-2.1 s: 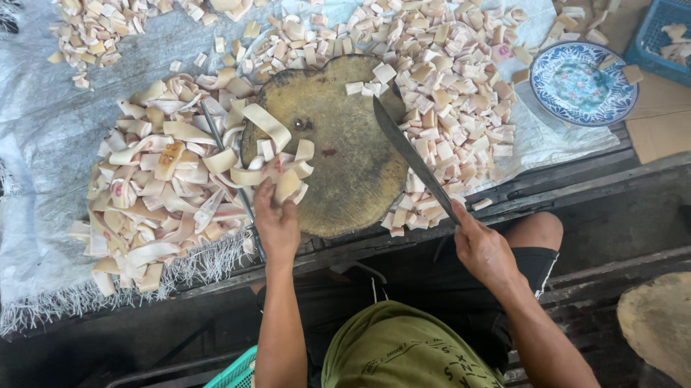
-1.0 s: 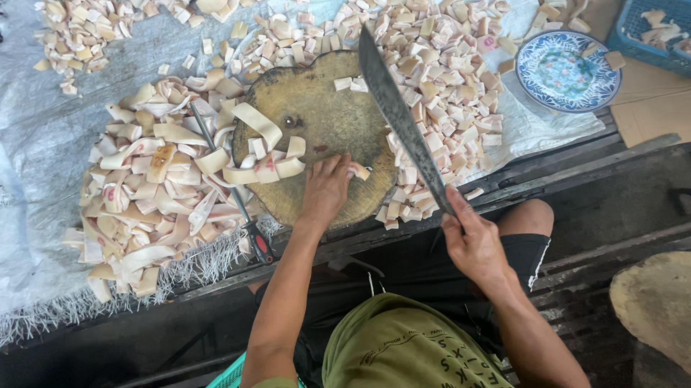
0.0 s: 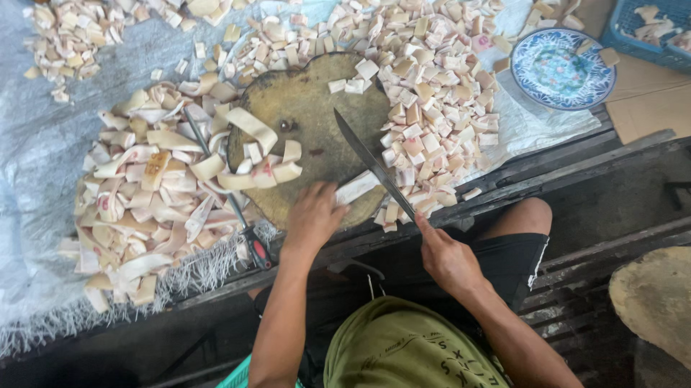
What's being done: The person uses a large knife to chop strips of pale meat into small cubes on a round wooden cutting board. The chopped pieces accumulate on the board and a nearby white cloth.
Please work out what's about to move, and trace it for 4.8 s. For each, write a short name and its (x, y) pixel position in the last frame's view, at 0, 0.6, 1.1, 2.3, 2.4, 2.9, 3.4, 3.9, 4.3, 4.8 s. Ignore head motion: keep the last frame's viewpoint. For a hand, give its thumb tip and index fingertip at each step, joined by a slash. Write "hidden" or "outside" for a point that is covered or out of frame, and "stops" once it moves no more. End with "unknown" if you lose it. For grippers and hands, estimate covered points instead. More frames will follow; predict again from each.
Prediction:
large knife with brown handle: (393, 191) (401, 176) (396, 172) (394, 186) (371, 208) (376, 225) (418, 155) (446, 155) (439, 171) (418, 181)
pale meat strip: (355, 189) (345, 196) (340, 201) (347, 194) (346, 197) (347, 193) hidden hidden hidden hidden
cream meat strip: (240, 180) (240, 180) (240, 180) (240, 180) (240, 180) (240, 180) (243, 173) (245, 182) (286, 143) (344, 201)
left hand: (347, 209)/(332, 184) (328, 222)/(324, 198) (328, 224)/(321, 204) (347, 210)/(335, 193) (345, 212)/(333, 194) (262, 193)/(259, 162) (266, 183)/(247, 168) (253, 190)/(245, 182) (307, 191)/(306, 174) (317, 214)/(315, 190)
right hand: (425, 241)/(418, 210) (433, 238)/(432, 204) (436, 242)/(435, 209) (423, 252)/(424, 226) (416, 266)/(406, 231) (427, 268)/(413, 237) (446, 202)/(444, 171) (457, 200)/(460, 169) (451, 219)/(455, 188) (438, 237)/(444, 205)

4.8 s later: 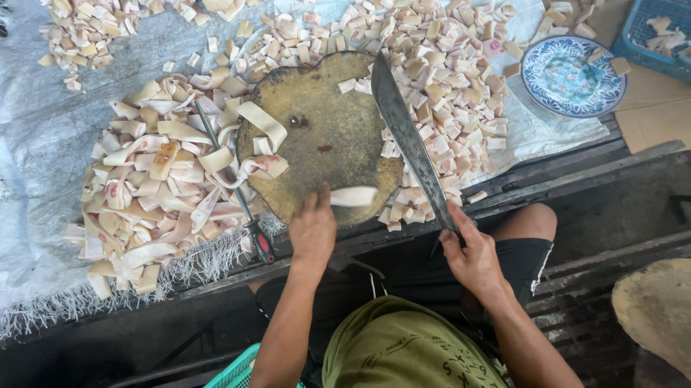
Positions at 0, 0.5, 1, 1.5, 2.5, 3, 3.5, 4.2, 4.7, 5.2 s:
large knife with brown handle: (426, 178) (459, 144) (439, 153) (429, 157) (404, 177) (390, 193) (374, 203) (403, 183) (412, 170) (411, 175)
cream meat strip: (352, 196) (370, 177) (358, 194) (360, 192) (364, 190) (363, 191) (354, 193) hidden hidden hidden
meat strip with pink stamp: (266, 166) (266, 166) (266, 166) (266, 166) (266, 166) (266, 166) (266, 166) (273, 154) (354, 173) (357, 174)
left hand: (324, 209)/(323, 185) (348, 201)/(355, 181) (341, 222)/(332, 195) (340, 218)/(336, 202) (355, 208)/(351, 193) (359, 207)/(351, 190) (317, 194)/(303, 172) (270, 156)/(261, 152) (355, 180)/(342, 176) (348, 205)/(349, 177)
right hand: (445, 234)/(451, 203) (471, 230)/(486, 205) (457, 232)/(470, 202) (453, 237)/(461, 213) (432, 239)/(433, 210) (425, 248)/(422, 218) (426, 258)/(415, 224) (441, 234)/(437, 202) (442, 219)/(439, 185) (437, 222)/(438, 191)

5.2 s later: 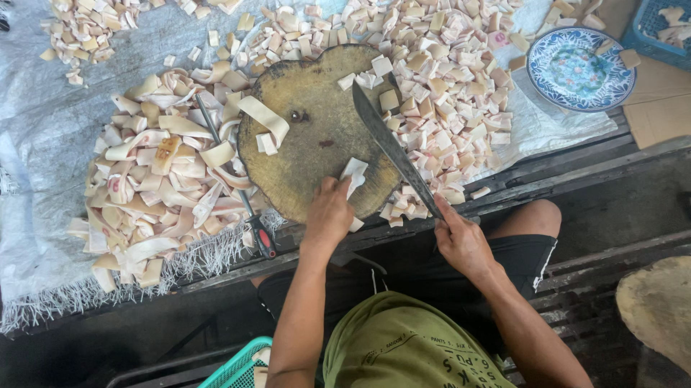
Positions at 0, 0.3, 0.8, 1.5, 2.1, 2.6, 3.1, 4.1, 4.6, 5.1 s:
large knife with brown handle: (411, 176) (444, 143) (424, 159) (417, 156) (415, 174) (384, 192) (382, 194) (382, 197) (397, 187) (406, 173)
meat strip with pink stamp: (352, 179) (358, 184) (357, 187) (355, 186) (363, 180) (358, 185) (353, 190) (348, 198) hidden hidden
long curved meat strip: (266, 116) (266, 116) (266, 116) (266, 116) (266, 116) (266, 116) (266, 116) (266, 116) (266, 104) (318, 110)
left hand: (348, 205)/(350, 177) (345, 194)/(344, 177) (349, 205)/(335, 193) (340, 194)/(337, 185) (354, 189)/(351, 176) (348, 201)/(343, 190) (339, 202)/(337, 193) (296, 181)/(290, 169) (287, 119)/(266, 124) (310, 137)/(306, 125)
right hand: (438, 224)/(438, 192) (462, 226)/(476, 203) (451, 241)/(459, 212) (440, 242)/(444, 220) (442, 236)/(446, 203) (423, 253)/(419, 218) (424, 255)/(414, 220) (422, 260)/(418, 223) (436, 247)/(433, 212) (439, 226)/(437, 194)

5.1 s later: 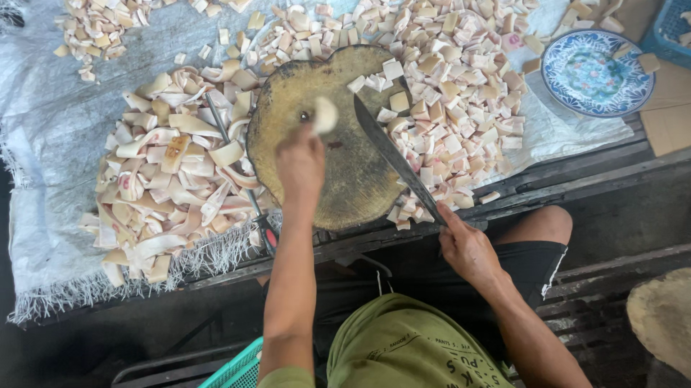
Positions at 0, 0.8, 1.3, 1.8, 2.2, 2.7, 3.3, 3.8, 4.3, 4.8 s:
large knife with brown handle: (411, 179) (400, 185) (391, 193) (387, 196) (378, 200) (381, 204) (390, 182) (395, 175) (379, 222) (461, 101)
long curved meat strip: (323, 115) (354, 196) (348, 203) (340, 205) (335, 204) (342, 206) (345, 201) (344, 200) (341, 204) hidden
small white meat piece: hidden (325, 224) (325, 226) (296, 199) (274, 177) (277, 180) (277, 180) (277, 180) (281, 175) (392, 110)
left hand: (314, 141)/(311, 129) (318, 232)/(322, 213) (317, 228)/(322, 210) (313, 222)/(311, 208) (285, 203)/(286, 186) (310, 223)/(323, 210) (320, 216)/(330, 204) (330, 212)/(330, 206) (286, 192)/(273, 176) (389, 123)/(376, 105)
right hand: (444, 234)/(442, 201) (437, 243)/(429, 210) (429, 246)/(424, 215) (425, 255)/(419, 220) (420, 261)/(411, 226) (421, 260)/(413, 226) (429, 258)/(430, 227) (430, 259)/(435, 231) (429, 279)/(423, 245) (478, 155)/(482, 123)

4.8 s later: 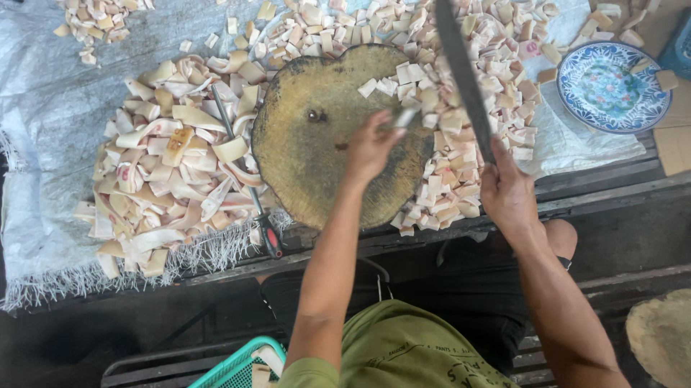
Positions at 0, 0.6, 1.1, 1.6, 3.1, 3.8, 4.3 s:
large knife with brown handle: (476, 113) (415, 138) (412, 161) stops
handful of long meat strips: hidden hidden hidden (217, 158) (307, 99) (336, 144) (336, 144)
handful of pale meat strips: hidden hidden hidden hidden hidden (211, 154) (219, 199)
left hand: (401, 131)/(388, 111) (337, 178)/(319, 156) (224, 221)/(179, 215) (207, 177)/(155, 192) (274, 159)/(237, 115) (220, 169)/(203, 157) (218, 213)/(211, 205)
right hand: (492, 169)/(498, 137) (435, 178)/(439, 152) (346, 168)/(335, 149) (212, 164)/(199, 138) (303, 108)/(290, 107) (225, 159)/(214, 131) (241, 198)/(231, 182)

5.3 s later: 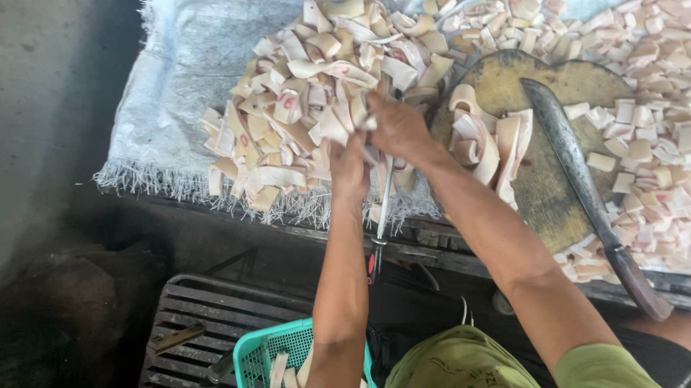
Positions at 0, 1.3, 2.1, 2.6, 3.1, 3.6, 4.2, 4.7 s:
large knife with brown handle: (593, 205) (593, 205) (593, 205) (593, 205) (574, 208) (536, 198) (492, 254) (603, 242)
honing steel with red and black handle: (385, 192) (386, 201) (371, 199) (358, 198) stops
handful of pale meat strips: (345, 119) (482, 138) stops
small bunch of meat strips: hidden (407, 146) (454, 99) (443, 141) (442, 146) (444, 156) (440, 161) (545, 224)
left hand: (361, 132)/(353, 124) (399, 150)/(401, 130) (419, 112)/(425, 100) (415, 151)/(408, 132) (419, 163)/(407, 145) (441, 186)/(427, 170) (436, 179)/(421, 147) (530, 235)/(543, 203)
right hand: (364, 136)/(368, 108) (398, 187)/(424, 155) (446, 126)/(453, 94) (544, 157)/(567, 126) (600, 266)/(623, 243) (558, 277)/(544, 267) (542, 325)/(530, 317) (620, 310)/(643, 284)

